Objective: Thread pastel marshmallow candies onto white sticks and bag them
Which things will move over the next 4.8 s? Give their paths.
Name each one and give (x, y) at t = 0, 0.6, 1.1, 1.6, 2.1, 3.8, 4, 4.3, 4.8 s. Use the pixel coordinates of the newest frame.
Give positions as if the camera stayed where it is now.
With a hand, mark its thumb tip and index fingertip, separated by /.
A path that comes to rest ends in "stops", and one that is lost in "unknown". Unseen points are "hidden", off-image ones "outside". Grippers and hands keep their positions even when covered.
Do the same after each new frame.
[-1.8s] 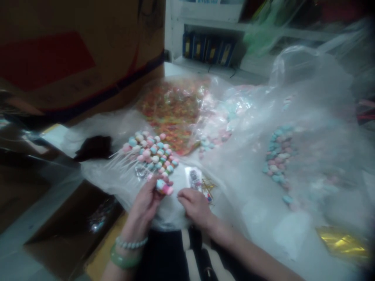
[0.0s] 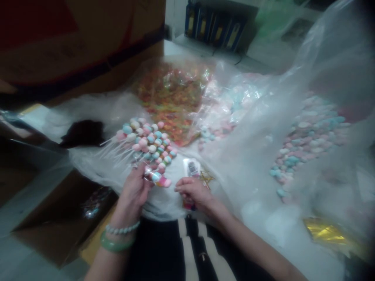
pastel marshmallow skewer: (158, 179) (159, 176) (156, 176) (162, 177) (165, 170) hidden (174, 167) (183, 168) (188, 166)
clear printed candy sleeve: (146, 171) (149, 168) (146, 168) (153, 168) (159, 165) hidden (176, 164) (185, 165) (189, 162)
gold twist tie: hidden hidden hidden hidden hidden hidden (213, 173) (214, 168) (197, 170)
left hand: (145, 161)/(150, 162) (156, 164)/(158, 163) (146, 161)/(150, 160) (160, 162)/(161, 163) (178, 175)/(174, 170) unknown
right hand: (175, 190)/(177, 190) (174, 192)/(175, 193) (176, 190)/(176, 193) (173, 188)/(172, 193) (180, 185)/(173, 180) (215, 177)/(214, 179) (216, 176)/(216, 180) (218, 174)/(212, 174) (189, 181)/(188, 185)

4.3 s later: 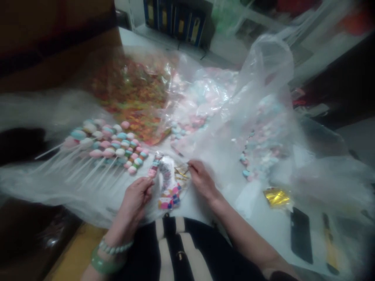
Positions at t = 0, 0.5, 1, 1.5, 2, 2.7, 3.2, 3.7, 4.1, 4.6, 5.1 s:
pastel marshmallow skewer: (154, 169) (159, 166) (156, 166) (157, 167) (163, 187) (128, 204) (102, 240) hidden hidden hidden hidden
clear printed candy sleeve: (155, 165) (160, 162) (158, 162) (158, 163) (164, 184) (128, 208) (102, 240) hidden hidden hidden hidden
gold twist tie: (185, 164) (168, 169) (150, 175) (152, 176) hidden hidden hidden hidden hidden hidden hidden
clear printed candy sleeve: hidden hidden hidden hidden hidden hidden hidden (165, 184) (165, 181) (107, 192) (86, 201)
left hand: (155, 177)/(152, 184) (158, 177)/(159, 182) (155, 177)/(155, 184) (155, 177)/(154, 186) (150, 199)/(146, 208) (127, 181)/(142, 189) unknown
right hand: (189, 169)/(183, 170) (161, 181)/(161, 185) (157, 181)/(159, 186) (157, 179)/(160, 182) (147, 202)/(151, 207) (130, 192)/(139, 195) (122, 224)/(123, 227) (173, 171)/(170, 171) (167, 166)/(167, 170) (100, 156)/(100, 159) (84, 138)/(90, 140)

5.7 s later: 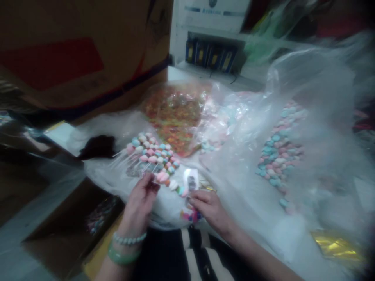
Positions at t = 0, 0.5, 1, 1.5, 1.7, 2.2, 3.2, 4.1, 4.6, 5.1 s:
pastel marshmallow skewer: (172, 184) (177, 183) (174, 190) (176, 192) (174, 191) (174, 189) (176, 170) (175, 167) (176, 168) (175, 184)
clear printed candy sleeve: (144, 173) (148, 170) (152, 175) (163, 186) (158, 184) (162, 186) (171, 186) (167, 180) (161, 177) (150, 173)
left hand: (151, 173)/(150, 173) (155, 172)/(155, 171) (158, 175)/(160, 171) (171, 182)/(168, 180) (167, 181)/(166, 178) (169, 182)/(168, 185) (177, 177)/(174, 178) (176, 176)/(171, 178) (161, 175)/(162, 173) (152, 171)/(154, 170)
right hand: (190, 200)/(192, 209) (195, 197)/(193, 205) (193, 202)/(188, 207) (190, 203)/(187, 210) (188, 203)/(187, 210) (185, 199)/(186, 206) (185, 188)/(184, 189) (181, 181)/(183, 182) (190, 180)/(187, 181) (195, 195)/(189, 198)

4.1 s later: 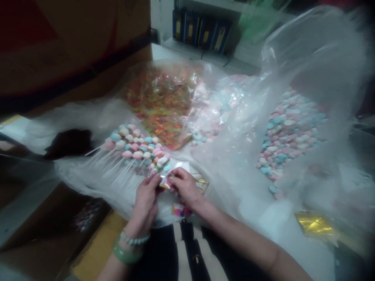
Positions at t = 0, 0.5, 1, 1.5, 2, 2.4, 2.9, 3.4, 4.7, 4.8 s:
pastel marshmallow skewer: (162, 164) (163, 166) (163, 184) (164, 182) (164, 181) (162, 185) stops
clear printed candy sleeve: (155, 178) (148, 174) (134, 172) (134, 173) (135, 173) (131, 172) (132, 175) (134, 173) (145, 171) (145, 170)
left hand: (164, 174)/(159, 176) (147, 173)/(148, 171) (136, 170)/(138, 169) (134, 169)/(135, 171) (135, 170)/(135, 173) (136, 170)/(136, 176) (134, 172)/(136, 174) (136, 169)/(137, 175) (156, 173)/(161, 175) (158, 173)/(162, 175)
right hand: (170, 179)/(171, 180) (179, 177)/(176, 178) (184, 194)/(178, 198) (185, 193)/(178, 196) (190, 196)/(177, 191) (188, 197)/(176, 193) (182, 194)/(177, 196) (188, 198)/(175, 195) (173, 197)/(175, 198) (176, 197)/(174, 200)

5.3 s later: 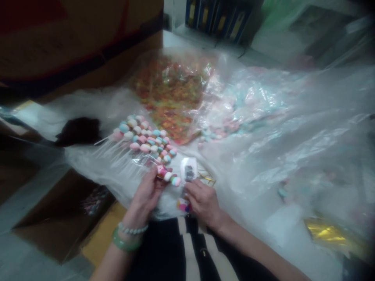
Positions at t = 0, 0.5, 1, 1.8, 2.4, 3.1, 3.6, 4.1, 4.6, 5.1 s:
pastel marshmallow skewer: (168, 176) (162, 176) (161, 173) (160, 175) (160, 174) (157, 175) (158, 173) (157, 173) (157, 172) (160, 176)
clear printed candy sleeve: (150, 165) (148, 164) (144, 163) (146, 163) (147, 162) (142, 162) (144, 164) (146, 164) (147, 164) (155, 170)
left hand: (159, 164)/(164, 167) (158, 165)/(163, 168) (158, 165)/(162, 167) (155, 162)/(158, 162) (158, 163)/(159, 166) (147, 159)/(155, 162) (151, 160)/(158, 166) (152, 160)/(159, 165) (149, 159)/(157, 161) (155, 160)/(163, 164)
right hand: (189, 189)/(185, 195) (176, 193)/(183, 194) (176, 188)/(176, 191) (186, 185)/(182, 192) (175, 192)/(179, 191) (175, 188)/(174, 190) (176, 186)/(180, 185) (174, 189)/(171, 187) (175, 187)/(174, 191) (174, 194)/(171, 199)

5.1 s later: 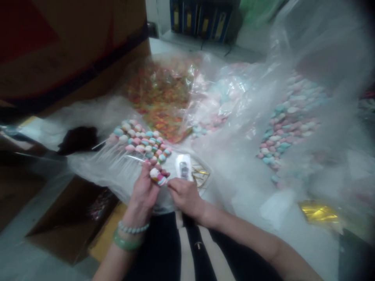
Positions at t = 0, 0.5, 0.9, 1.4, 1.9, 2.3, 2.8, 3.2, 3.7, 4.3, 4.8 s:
pastel marshmallow skewer: (155, 173) (155, 168) (152, 163) (152, 165) (152, 169) (175, 163) (176, 165) (173, 162) (183, 167) (175, 162) (183, 162)
clear printed candy sleeve: (149, 167) (151, 164) (148, 160) (150, 164) (150, 168) (176, 161) (177, 163) (173, 160) (183, 165) (175, 161) (184, 161)
gold twist tie: hidden hidden hidden hidden hidden hidden (201, 166) (197, 169) (183, 178) (183, 171) (174, 170)
left hand: (148, 159)/(156, 162) (155, 161)/(159, 163) (161, 163)/(160, 163) (168, 171)/(171, 170) (171, 170)/(174, 166) (182, 179)/(182, 187) (175, 172)/(172, 177) (177, 173)/(176, 176) (182, 177)/(181, 182) (177, 171)/(173, 176) (178, 171)/(176, 180)
right hand: (169, 188)/(167, 194) (165, 180)/(165, 184) (170, 179)/(166, 180) (175, 180)/(167, 182) (169, 178)/(167, 181) (173, 173)/(174, 163) (206, 168)/(205, 171) (202, 170)/(198, 174) (185, 181)/(182, 184) (186, 177)/(182, 177) (181, 175)/(174, 169)

